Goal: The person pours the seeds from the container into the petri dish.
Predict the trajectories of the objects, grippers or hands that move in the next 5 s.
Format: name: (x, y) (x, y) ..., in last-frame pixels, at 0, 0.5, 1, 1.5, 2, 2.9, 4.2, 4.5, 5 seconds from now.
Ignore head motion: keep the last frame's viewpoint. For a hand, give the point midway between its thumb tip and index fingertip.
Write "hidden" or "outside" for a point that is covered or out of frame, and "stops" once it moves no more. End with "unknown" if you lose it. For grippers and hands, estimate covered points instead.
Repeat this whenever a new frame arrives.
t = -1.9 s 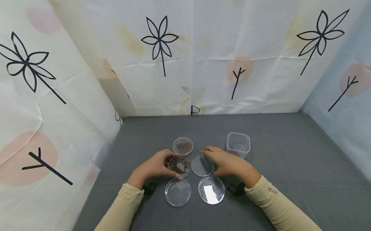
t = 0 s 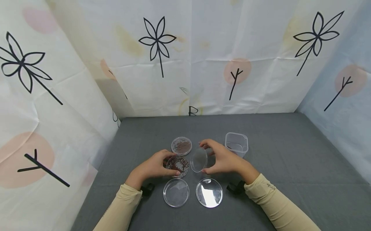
clear petri dish lid: (199, 160) (201, 160) (194, 163) (188, 164) (181, 166) stops
left hand: (177, 165) (177, 165) (177, 163) (177, 158) (173, 152) (172, 154) (175, 156) (175, 158) (169, 164)
right hand: (200, 158) (198, 158) (190, 164) (185, 164) (180, 166) (176, 168) (187, 163) (201, 157) (227, 147)

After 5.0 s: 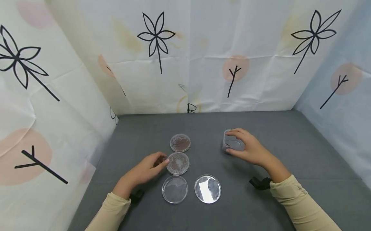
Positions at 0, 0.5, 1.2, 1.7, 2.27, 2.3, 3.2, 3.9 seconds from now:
square plastic seed container: (234, 142) (234, 142) (234, 142) (234, 142) (224, 146) (223, 146) (200, 163) (193, 171)
left hand: (168, 161) (170, 184) (172, 192) stops
right hand: (226, 144) (235, 142) (240, 140) (238, 142) (228, 146) (227, 146) (201, 164) (190, 170)

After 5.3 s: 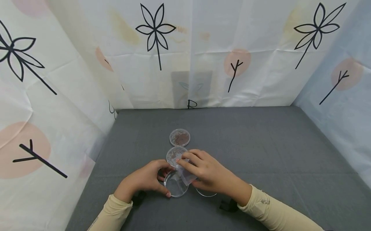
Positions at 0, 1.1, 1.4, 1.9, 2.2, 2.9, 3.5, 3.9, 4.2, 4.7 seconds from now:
square plastic seed container: (189, 171) (188, 171) (190, 169) (200, 157) (217, 141) (223, 141) stops
right hand: (182, 173) (182, 173) (186, 169) (204, 158) (222, 143) (227, 141) (227, 140) (228, 139) (228, 139) (215, 166)

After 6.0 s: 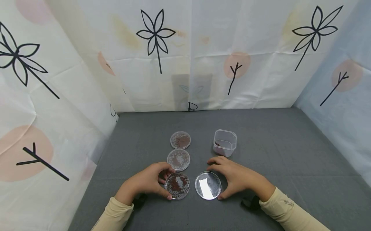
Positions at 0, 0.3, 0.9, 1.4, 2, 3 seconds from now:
clear petri dish lid: (208, 185) (208, 185) (205, 182) (189, 187) (181, 188) (178, 187)
right hand: (211, 185) (211, 186) (203, 179) (185, 188) (181, 195) (179, 193)

